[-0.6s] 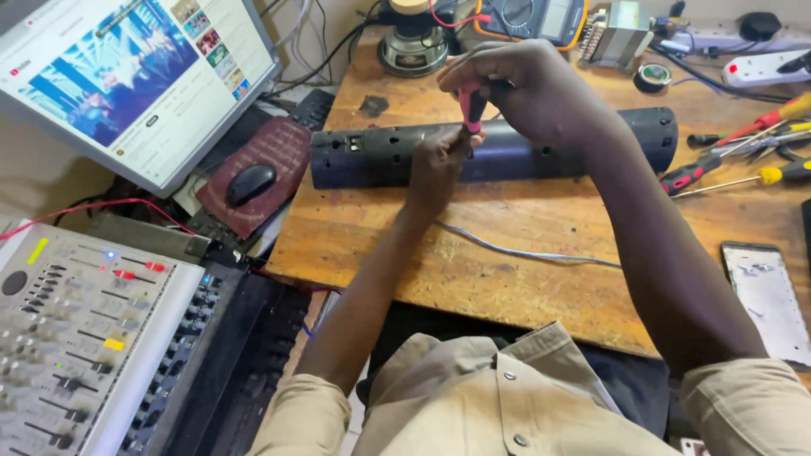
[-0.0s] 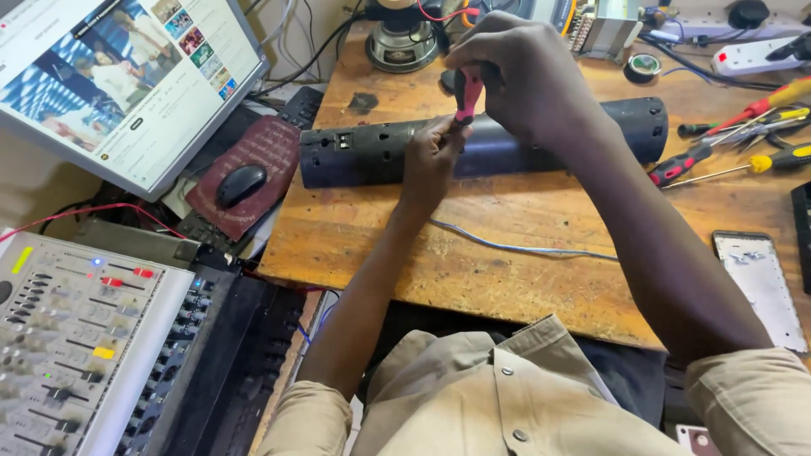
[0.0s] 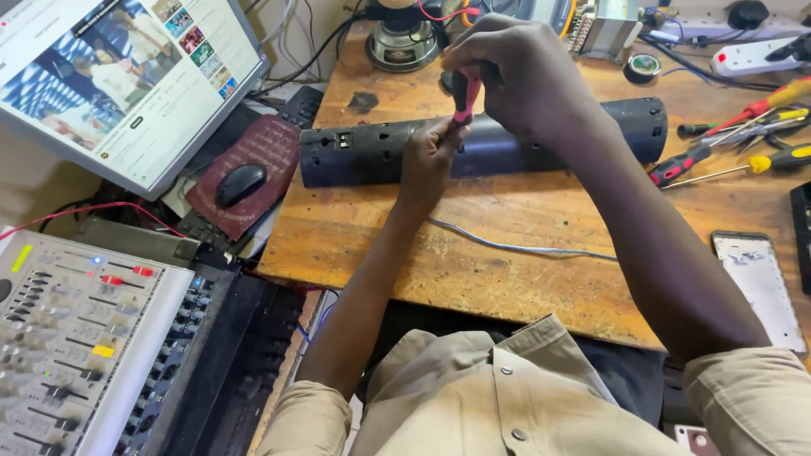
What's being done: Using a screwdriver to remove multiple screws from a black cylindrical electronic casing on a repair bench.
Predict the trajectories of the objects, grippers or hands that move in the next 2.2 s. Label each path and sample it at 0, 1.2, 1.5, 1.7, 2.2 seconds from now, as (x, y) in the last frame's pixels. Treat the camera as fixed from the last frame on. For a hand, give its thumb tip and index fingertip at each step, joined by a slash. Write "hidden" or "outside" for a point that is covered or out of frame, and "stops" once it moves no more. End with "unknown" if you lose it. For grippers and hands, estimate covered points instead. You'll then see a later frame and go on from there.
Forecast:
right hand: (479, 71)/(447, 72) (450, 72)/(458, 62) (457, 75)/(453, 67) (464, 76)/(448, 92) (463, 74)/(455, 82)

